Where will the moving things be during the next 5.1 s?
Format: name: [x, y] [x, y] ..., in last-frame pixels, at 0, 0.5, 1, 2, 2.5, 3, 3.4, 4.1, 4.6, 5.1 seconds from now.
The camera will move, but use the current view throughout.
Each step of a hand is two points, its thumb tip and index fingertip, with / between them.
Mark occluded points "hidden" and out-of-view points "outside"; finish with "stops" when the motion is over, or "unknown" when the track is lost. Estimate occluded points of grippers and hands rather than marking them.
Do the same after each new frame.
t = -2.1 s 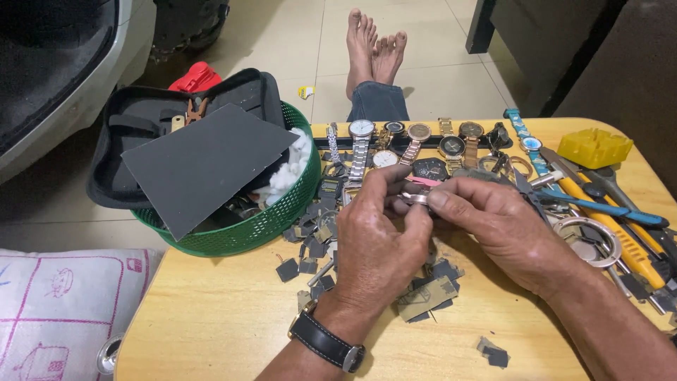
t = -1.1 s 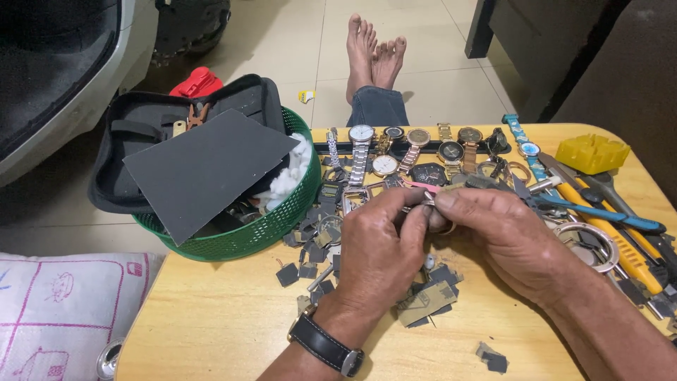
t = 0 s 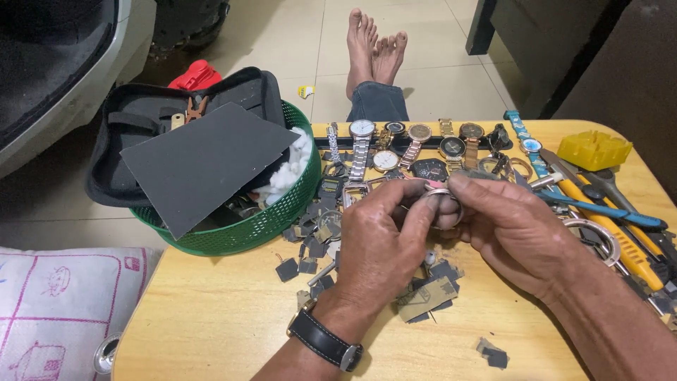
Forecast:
silver watch case ring: [441, 208] [441, 211] [449, 221] [448, 216] [443, 207] [445, 213] [440, 209] [438, 205] [455, 205] [449, 195]
small sandpaper piece: hidden hidden hidden hidden hidden hidden hidden hidden [448, 189] [461, 180]
left hand: [433, 205]/[431, 193] [427, 211]/[437, 184] [436, 213]/[447, 191] [434, 211]/[428, 162] [431, 207]/[432, 200] [431, 209]/[437, 204] [428, 207]/[436, 200] [429, 208]/[420, 165] [446, 213]/[441, 169] [436, 209]/[440, 194]
right hand: [462, 182]/[448, 201] [452, 191]/[439, 205] [449, 194]/[442, 211] [453, 191]/[442, 210] [459, 184]/[449, 202] [456, 194]/[442, 208] [454, 190]/[437, 203] [454, 194]/[440, 209] [463, 186]/[453, 194] [477, 172]/[463, 169]

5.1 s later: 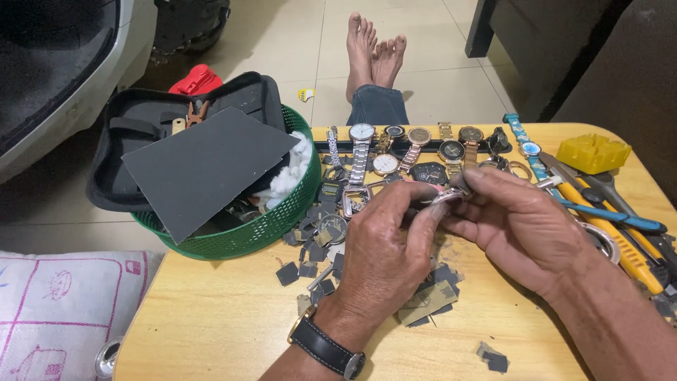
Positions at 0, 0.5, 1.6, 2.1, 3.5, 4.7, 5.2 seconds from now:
silver watch case ring: [447, 198] [434, 208] [442, 212] [451, 214] [444, 213] stops
small sandpaper piece: [459, 183] [429, 195] hidden [448, 190] hidden hidden hidden
left hand: [435, 212]/[438, 197] [430, 216]/[434, 201] [440, 218]/[432, 188] [439, 217]/[444, 200] [447, 221]/[441, 198] [442, 221]/[435, 190] [437, 216]/[428, 183]
right hand: [476, 175]/[462, 171] [453, 202]/[438, 195] [450, 200]/[439, 209] [464, 188]/[445, 197] [455, 196]/[451, 210] [456, 191]/[446, 210] [453, 197]/[447, 213]

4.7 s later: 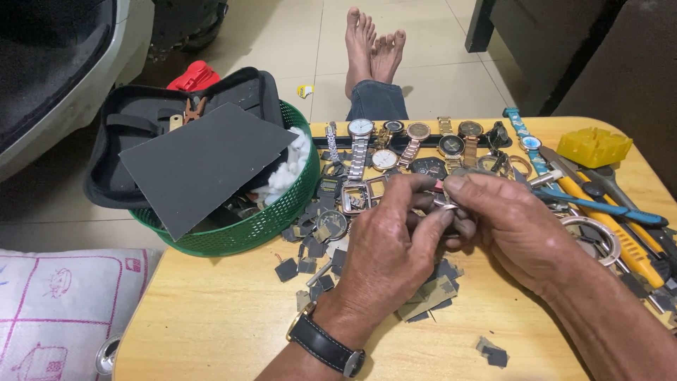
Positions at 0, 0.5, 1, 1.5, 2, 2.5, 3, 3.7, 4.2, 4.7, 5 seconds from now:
silver watch case ring: [446, 208] [443, 206] [438, 209] [438, 213] [433, 209] [433, 205] [433, 209] [437, 209] [428, 206] [437, 214] [442, 202]
left hand: [442, 216]/[434, 185] [436, 212]/[427, 178] [428, 205]/[425, 194] [422, 212]/[418, 177] [422, 207]/[411, 157] [422, 203]/[426, 192] [420, 203]/[426, 192] [422, 203]/[430, 193] [414, 197]/[422, 194] [424, 203]/[433, 196] [424, 205]/[426, 200]
right hand: [456, 187]/[445, 205] [453, 192]/[447, 208] [470, 183]/[475, 182] [460, 189]/[449, 180] [443, 199]/[436, 215] [449, 199]/[439, 205] [448, 203]/[435, 197] [450, 204]/[441, 192] [445, 197]/[430, 200] [446, 190]/[444, 210] [462, 183]/[447, 188]

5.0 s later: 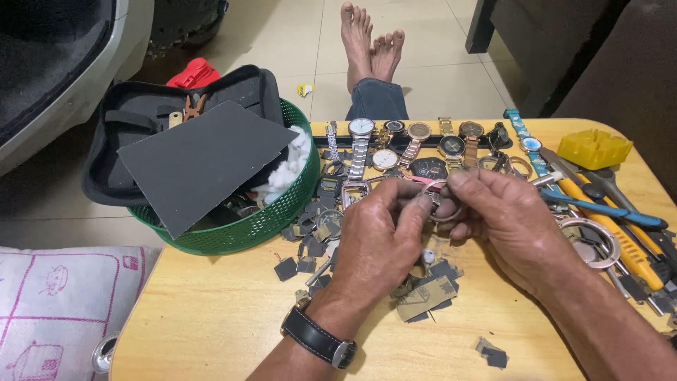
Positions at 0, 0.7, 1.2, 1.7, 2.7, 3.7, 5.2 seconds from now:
silver watch case ring: [442, 201] [445, 212] [443, 203] [436, 202] [452, 215] [451, 225] [439, 202]
left hand: [424, 204]/[425, 198] [428, 205]/[437, 190] [427, 206]/[425, 165] [420, 205]/[407, 158] [428, 207]/[417, 157] [433, 211]/[436, 172] [427, 199]/[411, 160]
right hand: [462, 182]/[447, 187] [455, 185]/[444, 206] [461, 181]/[455, 207] [460, 198]/[444, 205] [464, 184]/[455, 212] [449, 187]/[444, 215] [457, 186]/[443, 198]

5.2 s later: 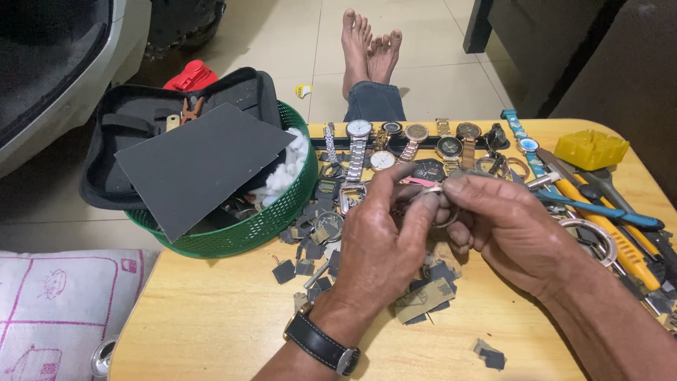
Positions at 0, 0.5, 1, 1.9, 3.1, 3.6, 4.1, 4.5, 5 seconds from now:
silver watch case ring: [439, 205] [439, 210] [443, 205] [447, 200] [451, 208] [448, 207] [452, 207] [438, 198] [444, 188]
left hand: [427, 202]/[411, 162] [425, 204]/[432, 192] [434, 206]/[442, 201] [436, 206]/[442, 187] [443, 215]/[448, 204] [442, 213]/[446, 206] [445, 214]/[448, 204] [424, 202]/[423, 190] [435, 205]/[427, 193]
right hand: [457, 189]/[443, 201] [451, 192]/[437, 212] [459, 182]/[450, 211] [461, 181]/[436, 193] [458, 187]/[445, 199] [458, 186]/[449, 205] [459, 179]/[443, 195] [460, 185]/[443, 190] [480, 162]/[461, 167]

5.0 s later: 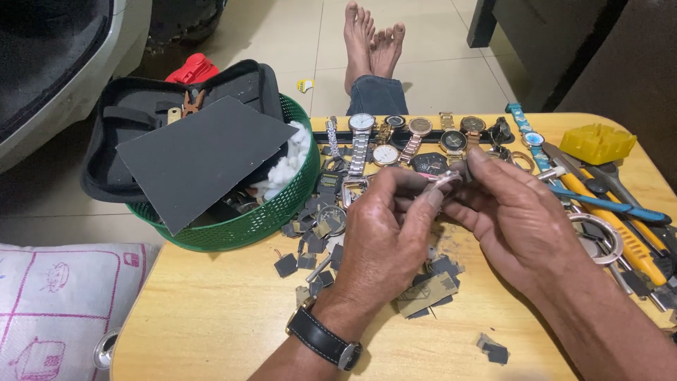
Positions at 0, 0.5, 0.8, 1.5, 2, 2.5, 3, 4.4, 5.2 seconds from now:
silver watch case ring: [444, 183] [432, 192] [431, 197] [428, 195] [432, 206] [440, 185] [430, 190] [428, 186] [422, 185]
small sandpaper piece: [461, 170] [446, 185] [443, 181] [446, 182] hidden hidden hidden hidden hidden
left hand: [436, 200]/[428, 188] [430, 201]/[427, 189] [428, 209]/[437, 187] [424, 209]/[417, 175] [428, 215]/[413, 164] [415, 194]/[408, 155] [417, 193]/[417, 170] [417, 187]/[413, 161] [419, 188]/[409, 161]
right hand: [481, 156]/[462, 162] [463, 180]/[448, 150] [447, 190]/[436, 165] [447, 197]/[436, 164] [440, 201]/[435, 173] [469, 176]/[449, 153] [463, 180]/[452, 165] [461, 179]/[452, 171] [447, 197]/[441, 163]

